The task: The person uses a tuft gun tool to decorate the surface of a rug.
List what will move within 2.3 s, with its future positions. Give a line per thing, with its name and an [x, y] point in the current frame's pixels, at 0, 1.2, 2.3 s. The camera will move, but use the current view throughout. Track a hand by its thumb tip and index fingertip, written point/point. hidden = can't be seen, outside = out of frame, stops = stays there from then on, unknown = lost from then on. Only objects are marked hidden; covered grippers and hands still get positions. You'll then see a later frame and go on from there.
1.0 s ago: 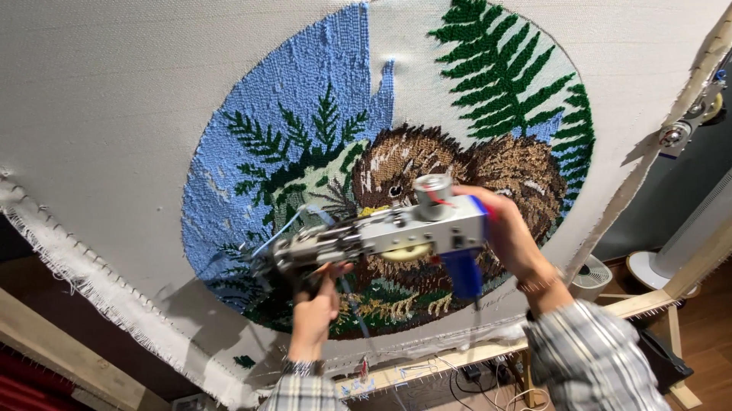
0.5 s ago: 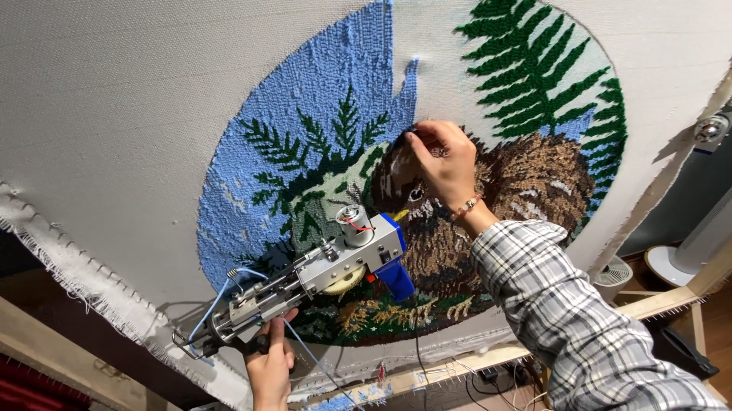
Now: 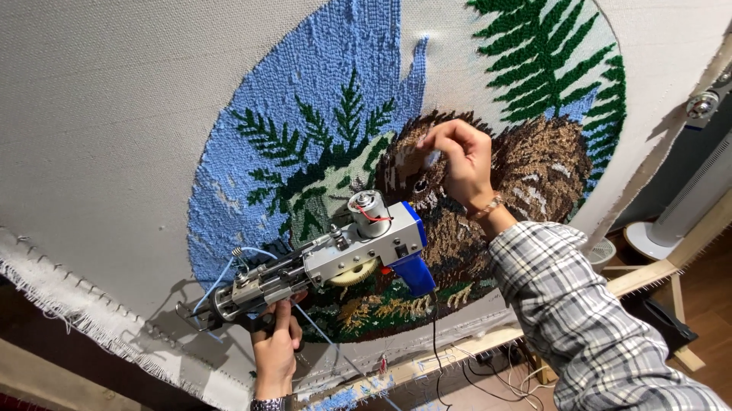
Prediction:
silver and blue tufting gun: [329, 260] [510, 260] [564, 258]
left hand: [284, 302]/[289, 305] [437, 298]/[442, 293] [465, 274]/[476, 268]
right hand: [442, 136]/[429, 145] [574, 309]/[579, 320] [619, 324]/[620, 322]

